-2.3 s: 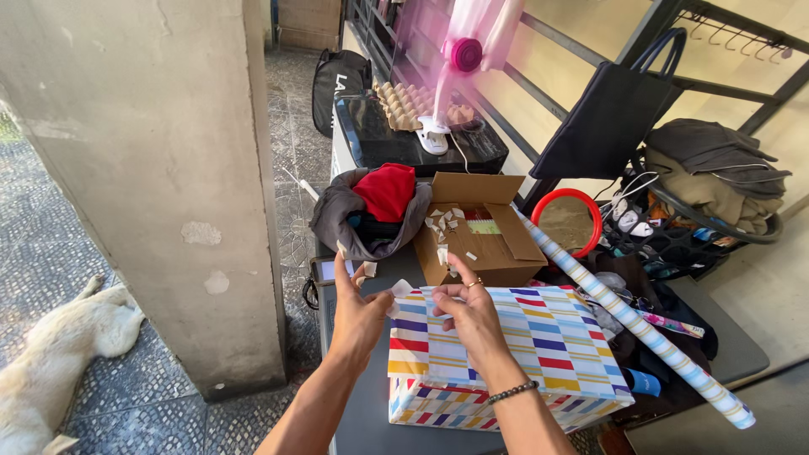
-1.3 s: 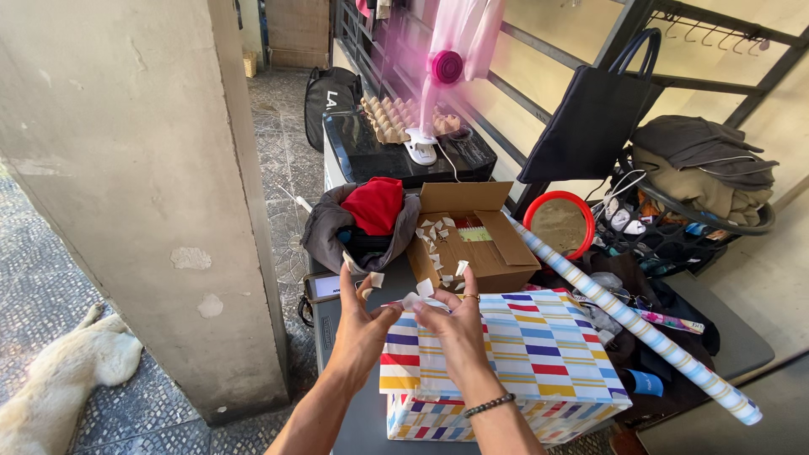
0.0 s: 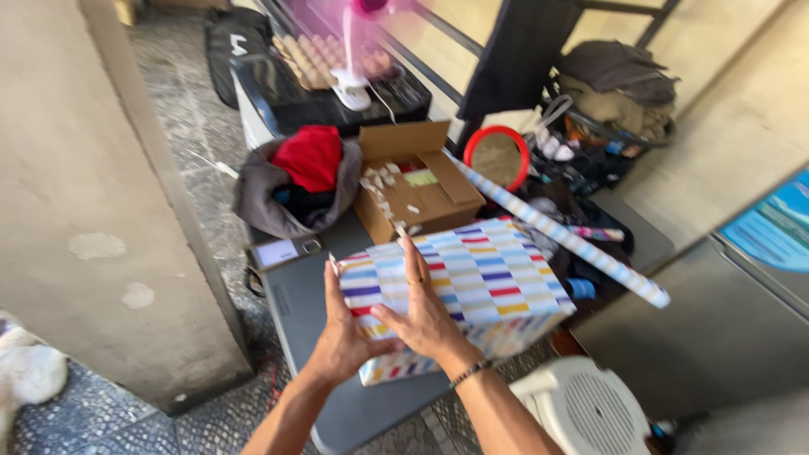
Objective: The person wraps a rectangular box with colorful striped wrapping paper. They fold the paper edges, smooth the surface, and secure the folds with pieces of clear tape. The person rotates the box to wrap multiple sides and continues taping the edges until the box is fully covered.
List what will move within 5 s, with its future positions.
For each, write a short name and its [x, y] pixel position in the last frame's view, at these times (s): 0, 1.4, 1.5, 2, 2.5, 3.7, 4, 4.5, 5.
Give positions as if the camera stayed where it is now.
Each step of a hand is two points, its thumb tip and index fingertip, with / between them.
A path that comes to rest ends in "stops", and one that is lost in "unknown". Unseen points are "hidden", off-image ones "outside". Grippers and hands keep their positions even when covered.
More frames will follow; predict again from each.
box in colorful striped wrapping paper: [449, 301] [420, 301] [419, 293] [464, 250] [514, 246] [518, 260] [525, 258] [512, 265] [510, 263]
small piece of tape: [332, 262] [296, 258] [288, 244] [397, 136] [535, 144] [478, 122] [513, 116] [514, 127] [521, 140]
small piece of tape: [402, 234] [381, 282] [378, 281] [482, 259] [601, 265] [601, 164] [601, 153] [596, 154] [591, 153]
small piece of tape: hidden [404, 269] [403, 269] hidden hidden [585, 176] [579, 164] [574, 166] [572, 171]
left hand: [401, 345]/[325, 266] [307, 263]/[314, 248] [294, 244]/[319, 237] [440, 178]/[391, 129] [545, 210]/[522, 148] [488, 188]/[471, 117] [518, 189]/[499, 116] [549, 210]/[503, 125] [539, 217]/[511, 140]
right hand: [371, 311]/[410, 235] [378, 369]/[388, 284] [371, 367]/[387, 285] [387, 318]/[498, 270] [494, 293]/[595, 272] [548, 238]/[596, 168] [578, 208]/[592, 157] [568, 228]/[593, 154] [545, 212]/[595, 156]

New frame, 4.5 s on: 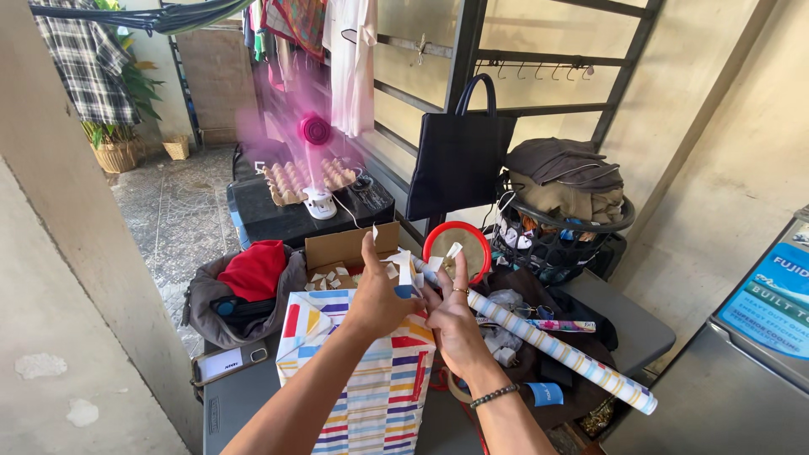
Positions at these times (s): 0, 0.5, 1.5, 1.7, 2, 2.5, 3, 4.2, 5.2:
box in colorful striped wrapping paper: [356, 369] [356, 368] [353, 370] [353, 375] [351, 377] [331, 374] [324, 373] [342, 379] [344, 382]
small piece of tape: [374, 233] [373, 245] [377, 245] [377, 246] [379, 249] [382, 247] [380, 247] [383, 250] [353, 245]
small piece of tape: [454, 250] [456, 249] [470, 264] [464, 264] [478, 283] [476, 297] [468, 297] [495, 307] [423, 275]
small piece of tape: [435, 263] [441, 267] [441, 292] [433, 303] [441, 314] [443, 321] [437, 324] [453, 331] [401, 325]
small piece of tape: hidden [427, 286] [434, 318] [425, 330] [426, 337] hidden hidden hidden hidden
left hand: [420, 307]/[366, 232] [405, 315]/[360, 247] [403, 329]/[367, 247] [403, 330]/[367, 249] [404, 332]/[368, 249] [398, 330]/[366, 247] [395, 332]/[365, 246] [412, 342]/[373, 251] [389, 315]/[347, 246]
right hand: [430, 325]/[459, 250] [416, 310]/[466, 251] [441, 314]/[479, 265] [428, 326]/[473, 265] [420, 339]/[486, 284] [403, 341]/[480, 300] [402, 336]/[476, 295] [431, 338]/[508, 310] [404, 325]/[429, 271]

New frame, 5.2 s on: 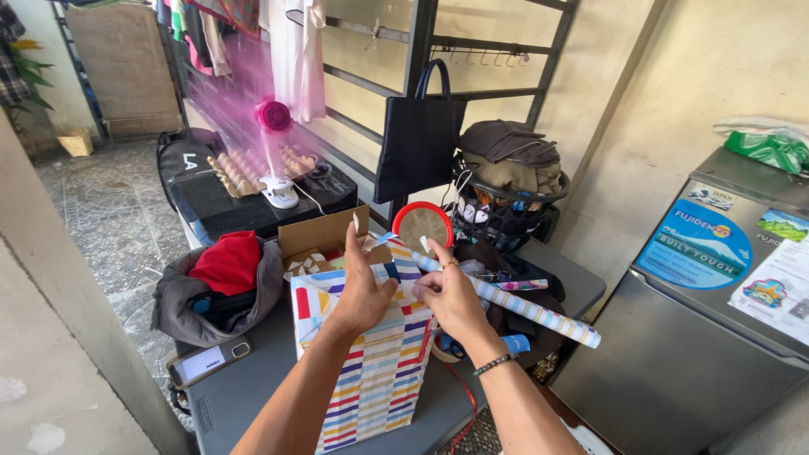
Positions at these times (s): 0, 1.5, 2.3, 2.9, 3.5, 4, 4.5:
left hand: [394, 284]/[350, 223] [381, 291]/[343, 228] [384, 294]/[349, 229] [402, 296]/[349, 230] [402, 297]/[351, 232] [403, 300]/[352, 233] [398, 293]/[346, 234]
right hand: [413, 289]/[429, 240] [418, 256]/[418, 249] [398, 272]/[395, 274] [397, 271]/[396, 270] [398, 284]/[395, 274] stops

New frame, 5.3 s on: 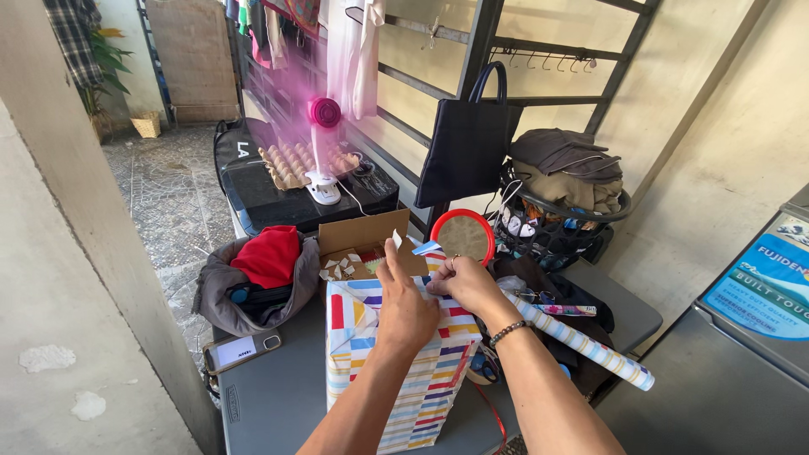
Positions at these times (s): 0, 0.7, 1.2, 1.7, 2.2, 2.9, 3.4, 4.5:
box in colorful striped wrapping paper: [397, 356] [397, 354] [395, 354] [398, 362] [414, 431] outside outside outside
small piece of tape: [397, 239] [394, 235] [442, 247] [454, 261] [508, 426] outside outside outside
left hand: [431, 306]/[383, 240] [441, 302]/[381, 239] [434, 366]/[426, 243] [427, 382]/[441, 252] outside/[503, 418] outside outside outside
right hand: [429, 289]/[437, 288] [434, 275]/[446, 273] [450, 285]/[449, 275] [457, 297]/[449, 278] [475, 371]/[464, 327] outside outside outside

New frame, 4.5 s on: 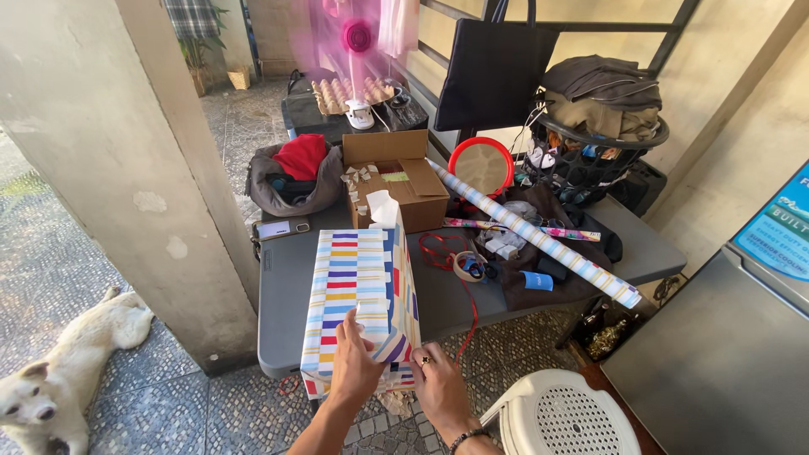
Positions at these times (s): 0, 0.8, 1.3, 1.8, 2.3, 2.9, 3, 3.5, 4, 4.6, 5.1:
small piece of tape: [358, 307] [406, 285] [413, 287] [401, 300] [392, 298] [391, 294] [392, 293] [374, 309] [382, 299] [356, 296] [349, 297]
small piece of tape: hidden [406, 316] [413, 317] [400, 337] [396, 328] hidden hidden hidden hidden hidden hidden
left hand: [398, 350]/[353, 306] [421, 361]/[400, 285] [433, 367]/[408, 282] [412, 366]/[394, 301] [406, 351]/[388, 300] [411, 365]/[380, 293] [411, 367]/[381, 292] [396, 353]/[362, 303] [398, 347]/[376, 299] [387, 331]/[354, 300] [379, 337]/[341, 299]
right hand: [410, 363]/[413, 357] [417, 365]/[422, 342] [430, 339]/[426, 333] [424, 313]/[434, 317] [426, 313]/[425, 316] [418, 352]/[426, 359] [417, 351]/[426, 358] [418, 348]/[426, 357] [403, 337]/[407, 341] [403, 366]/[408, 351] [407, 363]/[409, 359]

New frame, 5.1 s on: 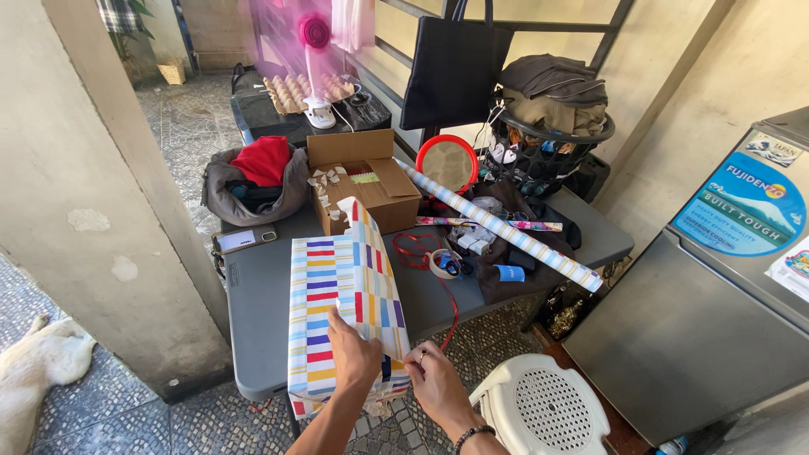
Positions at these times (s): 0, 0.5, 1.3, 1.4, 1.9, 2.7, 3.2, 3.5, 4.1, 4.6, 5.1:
box in colorful striped wrapping paper: [346, 313] [356, 310] [354, 313] [355, 314] [347, 317] [345, 317] [347, 317] [345, 313] [311, 330] [295, 337] [317, 320]
small piece of tape: [338, 305] [360, 277] [373, 310] [379, 316] [352, 331] [410, 352] [410, 357] [409, 355] [235, 300] [253, 273] [325, 243]
left hand: [372, 342]/[329, 307] [382, 333]/[357, 278] [401, 371]/[365, 311] [407, 375]/[372, 320] [391, 378]/[345, 332] [375, 415]/[403, 341] [371, 391]/[396, 345] [372, 394]/[395, 343] [299, 322]/[225, 307] [306, 315]/[242, 276] [338, 305]/[315, 245]
right hand: [407, 367]/[407, 361] [421, 350]/[419, 339] [423, 352]/[419, 347] [423, 351]/[420, 347] [413, 366]/[407, 359] [415, 385]/[404, 376] [410, 380]/[397, 352] [425, 372]/[392, 344] [335, 386]/[338, 357] [315, 405]/[309, 378] [280, 376]/[270, 351]

